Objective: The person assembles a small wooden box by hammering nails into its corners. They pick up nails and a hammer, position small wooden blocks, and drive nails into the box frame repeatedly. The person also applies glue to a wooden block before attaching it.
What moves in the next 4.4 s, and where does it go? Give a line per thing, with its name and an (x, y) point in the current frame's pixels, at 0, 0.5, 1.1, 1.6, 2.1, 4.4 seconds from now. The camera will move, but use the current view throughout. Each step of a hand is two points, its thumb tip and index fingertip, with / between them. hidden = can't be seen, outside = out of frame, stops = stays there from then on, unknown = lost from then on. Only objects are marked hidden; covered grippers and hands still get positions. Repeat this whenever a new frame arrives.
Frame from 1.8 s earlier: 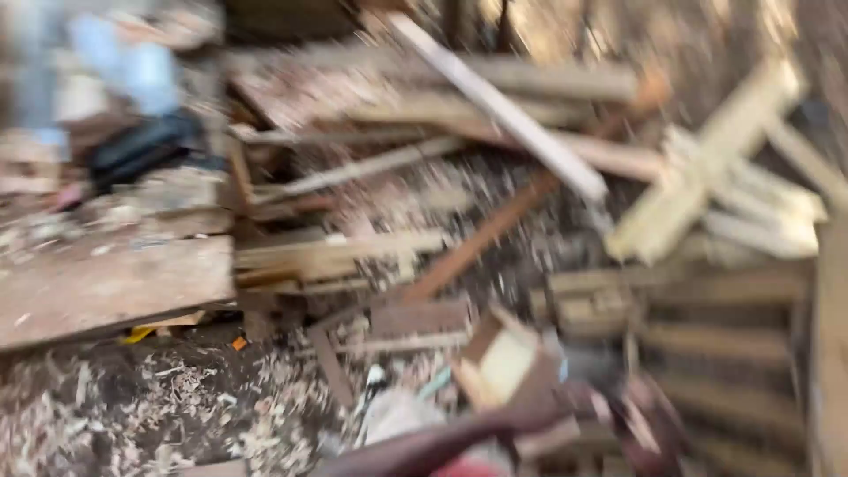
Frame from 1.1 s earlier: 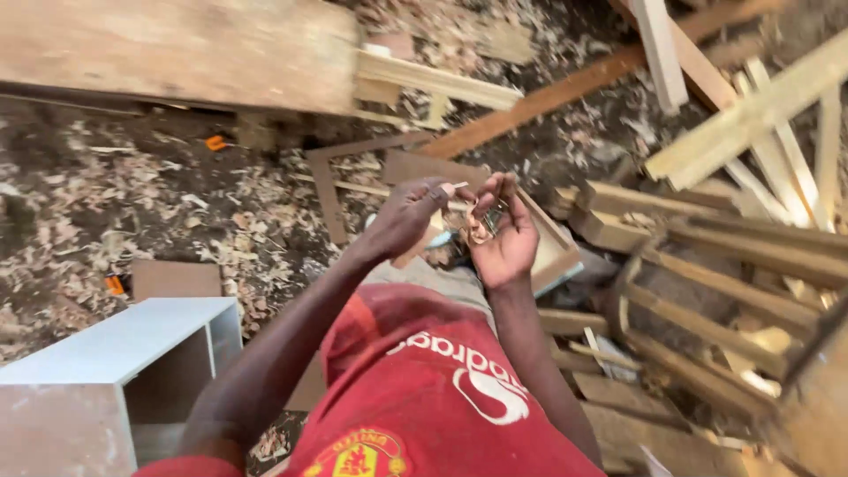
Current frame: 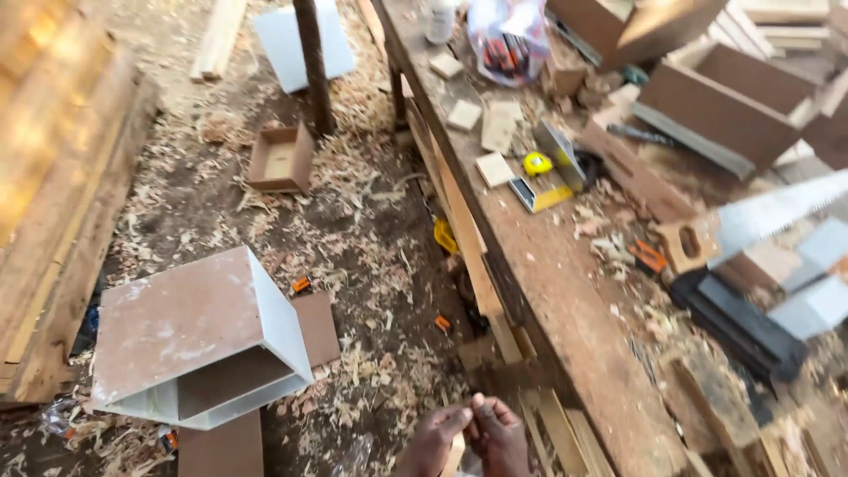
small square wooden block: (453, 457) (373, 382) (304, 317) (220, 325) (227, 328) (227, 328)
left hand: (471, 409)/(475, 430) (410, 391)/(418, 402) (310, 294)/(283, 329) (215, 308)/(205, 337) (200, 352)/(199, 375) (365, 216)/(365, 213)
right hand: (479, 396)/(478, 416) (417, 376)/(415, 385) (456, 241)/(452, 244) (384, 268)/(381, 275) (224, 291)/(218, 294) (649, 144)/(643, 150)

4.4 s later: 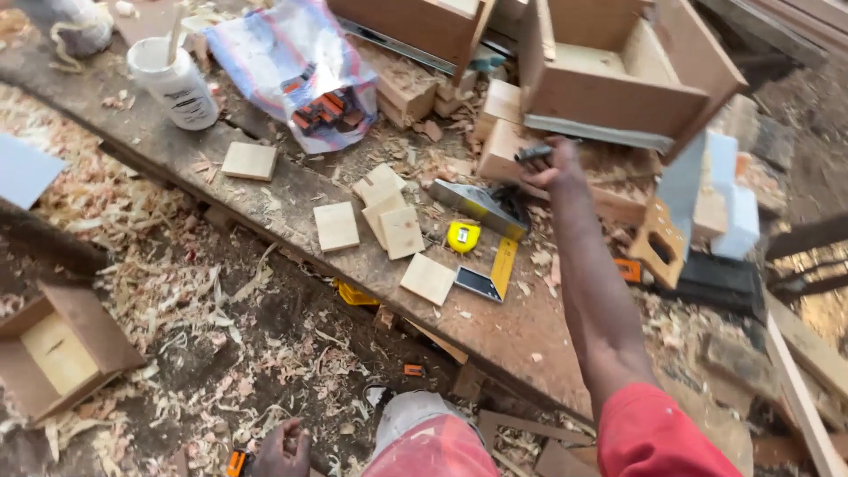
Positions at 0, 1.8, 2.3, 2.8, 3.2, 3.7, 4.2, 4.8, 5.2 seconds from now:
metal claw hammer: (541, 155) hidden outside outside outside outside stops

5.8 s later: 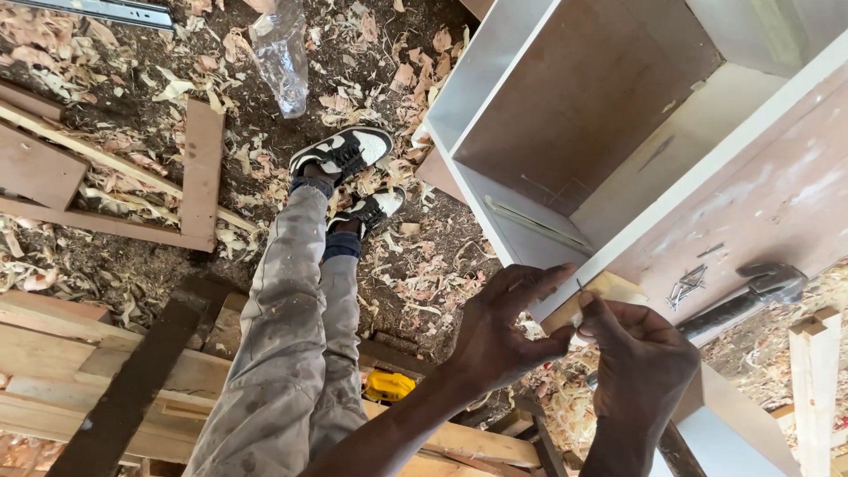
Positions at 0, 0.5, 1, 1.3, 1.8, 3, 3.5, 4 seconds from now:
small square wooden block: (596, 299) (598, 300) (595, 296) (602, 294) (607, 291) (592, 322) stops
metal claw hammer: (726, 311) (726, 311) (726, 311) (726, 311) (726, 311) (726, 311) (724, 339) outside
left hand: (563, 325)/(567, 267) (574, 322)/(561, 294) (564, 317)/(551, 285) (567, 313)/(564, 300) (568, 309)/(564, 303) (563, 382)/(575, 380) outside outside
right hand: (585, 292)/(596, 302) (599, 291)/(628, 298) (594, 293)/(621, 316) (589, 290)/(615, 322) (595, 286)/(605, 328) (699, 381)/(725, 377) (695, 351)/(699, 343) outside

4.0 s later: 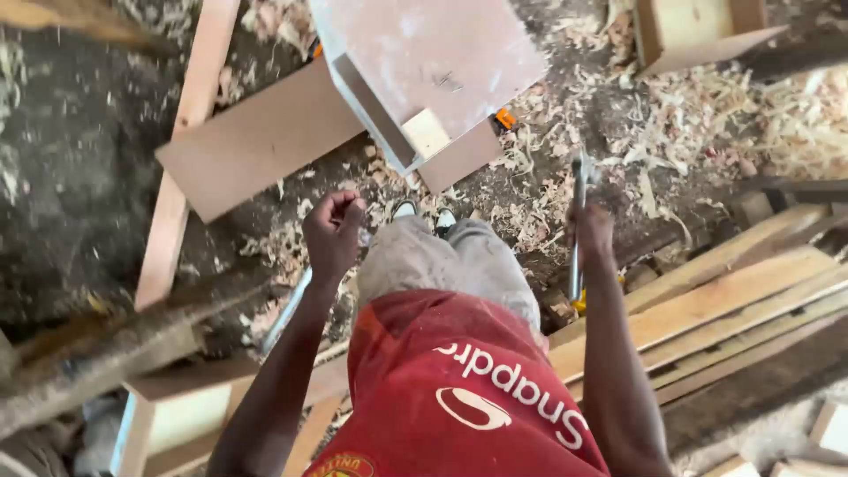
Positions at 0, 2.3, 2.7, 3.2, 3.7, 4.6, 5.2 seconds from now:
small square wooden block: (425, 134) (425, 134) (419, 135) (434, 148) (437, 147) (432, 134) (452, 145)
metal claw hammer: (578, 223) (745, 332) (588, 217) (475, 214) (453, 187) (468, 193) (457, 123)
left hand: (356, 193)/(356, 195) (593, 227)/(596, 221) (446, 132)/(444, 129) (436, 139)/(438, 138) (437, 142)/(438, 142) (397, 125)/(398, 118) (407, 170)/(411, 163)
right hand: (568, 210)/(566, 215) (745, 344)/(728, 326) (593, 235)/(583, 233) (473, 227)/(491, 206) (456, 204)/(470, 179) (461, 211)/(485, 188) (449, 154)/(453, 138)

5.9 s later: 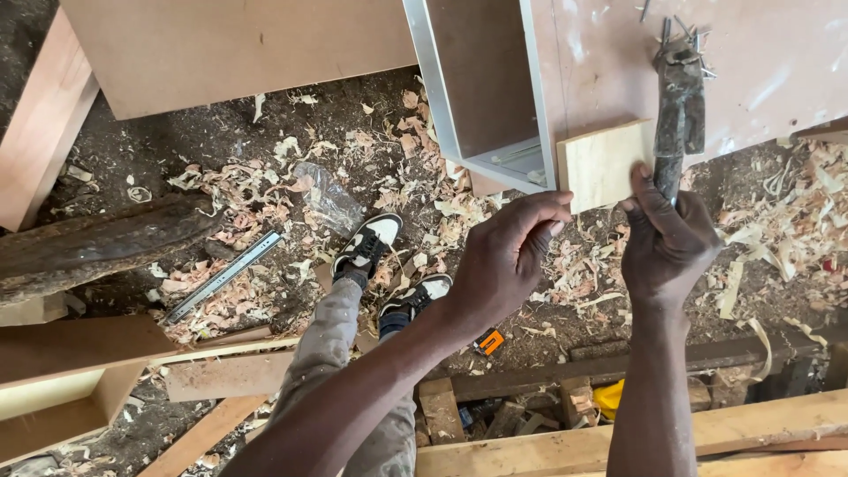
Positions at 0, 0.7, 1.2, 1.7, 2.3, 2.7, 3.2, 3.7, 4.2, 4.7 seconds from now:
small square wooden block: (606, 166) (611, 160) (601, 157) (605, 158) (608, 158) (630, 166) (619, 164) (608, 165) stops
metal claw hammer: (670, 152) (673, 149) (670, 154) (675, 156) (678, 156) (736, 210) (705, 290) (675, 295) (685, 308) (707, 300)
single steel nail: hidden hidden hidden hidden hidden (621, 156) (607, 169) (597, 174) (592, 173) (587, 172)
left hand: (548, 233)/(565, 216) (564, 172)/(578, 168) (562, 168)/(576, 156) (550, 159)/(573, 147) (544, 154)/(584, 151) (622, 150)/(632, 152) (611, 163)/(609, 169) (589, 159)/(601, 166) (584, 167)/(596, 172) (578, 227)/(616, 150)
right hand: (630, 189)/(643, 173) (637, 180)/(649, 168) (636, 178)/(649, 168) (634, 186)/(652, 175) (642, 180)/(662, 173) (698, 239)/(746, 209) (687, 340)/(739, 282) (641, 345)/(706, 307) (638, 346)/(700, 311) (667, 355)/(738, 314)

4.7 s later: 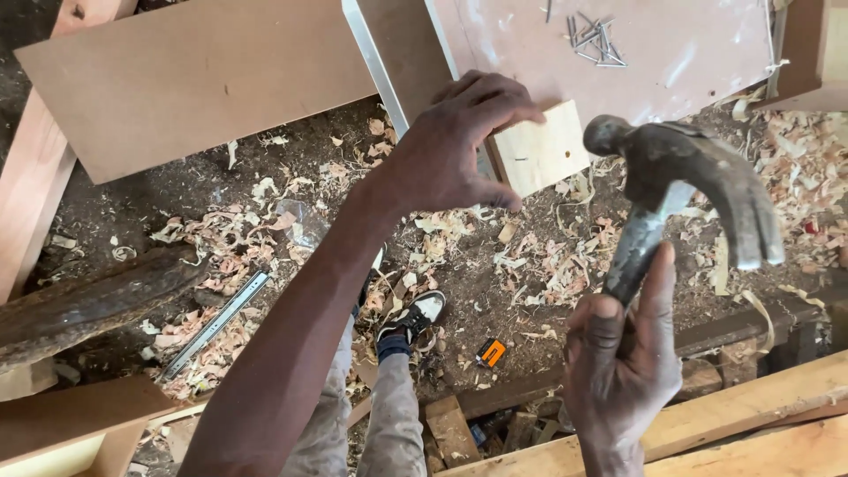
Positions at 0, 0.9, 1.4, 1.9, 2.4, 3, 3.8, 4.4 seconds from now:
metal claw hammer: (633, 256) (581, 234) (615, 235) (617, 269) (613, 343) (629, 340) (694, 287) (718, 299)
single steel nail: hidden hidden hidden hidden hidden (604, 131) (593, 148) (585, 161)
left hand: (518, 210)/(534, 131) (524, 204)/(499, 125) (529, 211)/(502, 127) (536, 210)/(504, 125) (580, 43)/(580, 55) (591, 118)/(611, 111) (582, 165)/(588, 164) (552, 132)/(634, 117)
right hand: (607, 315)/(664, 264) (569, 291)/(608, 243) (591, 292)/(637, 246) (595, 314)/(634, 271) (600, 374)/(633, 345) (617, 367)/(655, 337) (655, 331)/(717, 290) (670, 345)/(753, 314)

